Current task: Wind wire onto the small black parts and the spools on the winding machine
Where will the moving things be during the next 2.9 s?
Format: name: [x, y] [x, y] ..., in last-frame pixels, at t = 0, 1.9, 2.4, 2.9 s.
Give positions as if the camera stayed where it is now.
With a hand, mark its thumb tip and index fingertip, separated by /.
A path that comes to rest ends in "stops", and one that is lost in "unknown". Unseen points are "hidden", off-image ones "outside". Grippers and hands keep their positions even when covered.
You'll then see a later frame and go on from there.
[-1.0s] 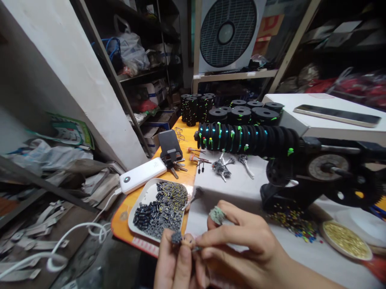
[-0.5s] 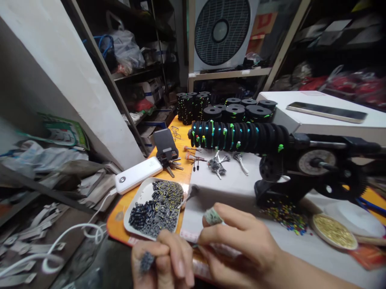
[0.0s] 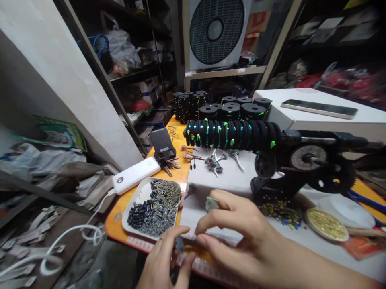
dark gray bundle of small parts: [179, 243] hidden hidden [148, 238]
right hand: [206, 233]/[203, 240] [203, 230]/[192, 236] [202, 233]/[191, 238] [207, 227]/[201, 235]

